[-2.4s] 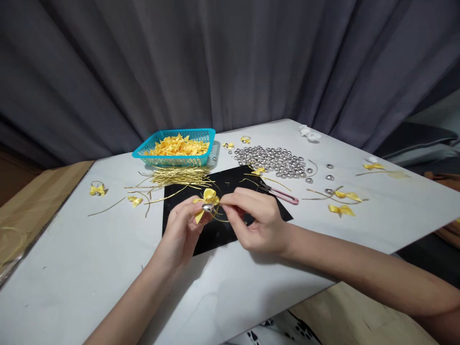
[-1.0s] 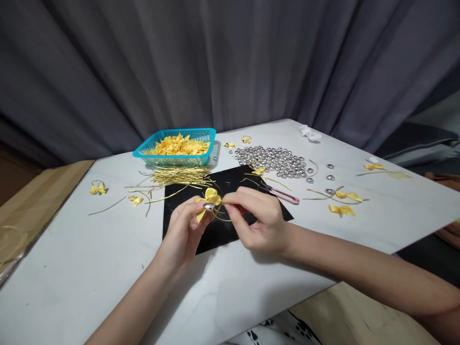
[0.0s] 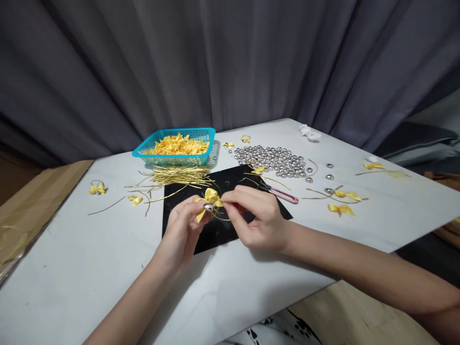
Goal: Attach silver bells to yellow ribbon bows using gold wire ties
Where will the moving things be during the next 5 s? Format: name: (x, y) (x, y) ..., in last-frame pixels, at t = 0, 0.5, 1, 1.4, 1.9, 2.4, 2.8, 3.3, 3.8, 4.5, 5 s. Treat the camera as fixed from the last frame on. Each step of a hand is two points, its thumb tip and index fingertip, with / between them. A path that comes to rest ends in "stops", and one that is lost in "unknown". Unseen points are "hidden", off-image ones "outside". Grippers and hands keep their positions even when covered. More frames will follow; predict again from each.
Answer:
left hand: (207, 202)/(207, 207) (207, 201)/(208, 206) (207, 200)/(207, 207) (207, 200)/(205, 208) (207, 199)/(205, 209) (206, 199)/(204, 208) (207, 200)/(205, 210) (207, 200)/(205, 208) (207, 201)/(206, 209) (206, 203)/(198, 217) (209, 203)/(194, 222)

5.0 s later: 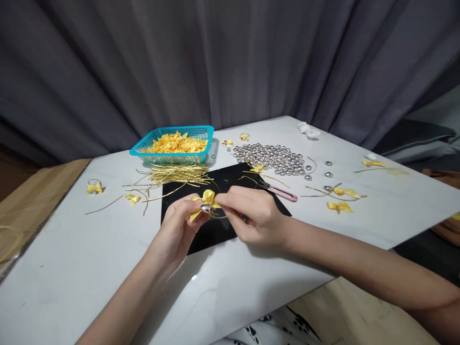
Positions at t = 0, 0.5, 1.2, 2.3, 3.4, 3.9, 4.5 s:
right hand: (226, 203)/(215, 213) (225, 204)/(214, 209) (227, 203)/(214, 209) (226, 205)/(211, 196) (224, 209)/(214, 205) (222, 209)/(211, 206) (223, 211)/(217, 215)

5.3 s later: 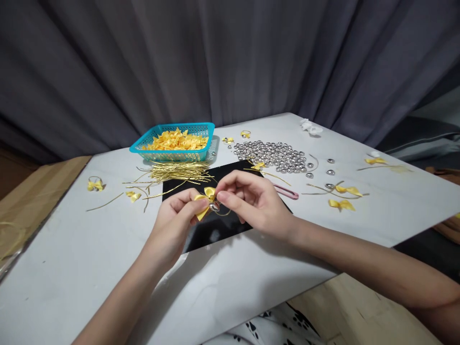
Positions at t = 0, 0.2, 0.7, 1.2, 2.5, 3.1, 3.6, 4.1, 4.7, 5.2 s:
right hand: (214, 197)/(218, 197) (209, 201)/(217, 204) (211, 198)/(224, 203) (214, 194)/(222, 199) (230, 164)/(231, 184) (221, 182)/(221, 196) (213, 190)/(211, 205) (227, 190)/(231, 195) (241, 172)/(243, 171) (244, 157)/(254, 163)

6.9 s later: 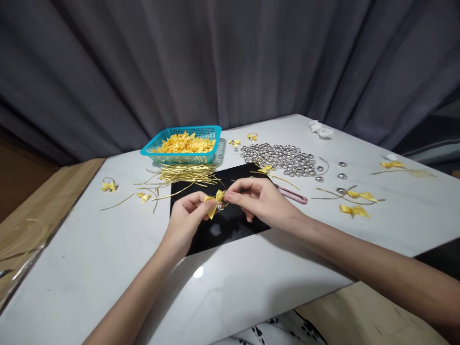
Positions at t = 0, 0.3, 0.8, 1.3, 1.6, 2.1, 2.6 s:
yellow ribbon bow with silver bell and gold wire tie: (218, 200) (219, 201) (222, 202) (221, 203) (229, 209) (219, 197) (223, 198)
left hand: (218, 199)/(211, 210) (215, 199)/(207, 210) (220, 202)/(216, 212) (217, 200)/(217, 212) (228, 205)/(223, 216) (216, 193)/(210, 209) (220, 196)/(219, 203)
right hand: (221, 198)/(225, 201) (228, 198)/(234, 199) (225, 193)/(225, 206) (223, 183)/(224, 208) (222, 191)/(220, 201) (238, 193)/(239, 200) (279, 174)/(269, 174)

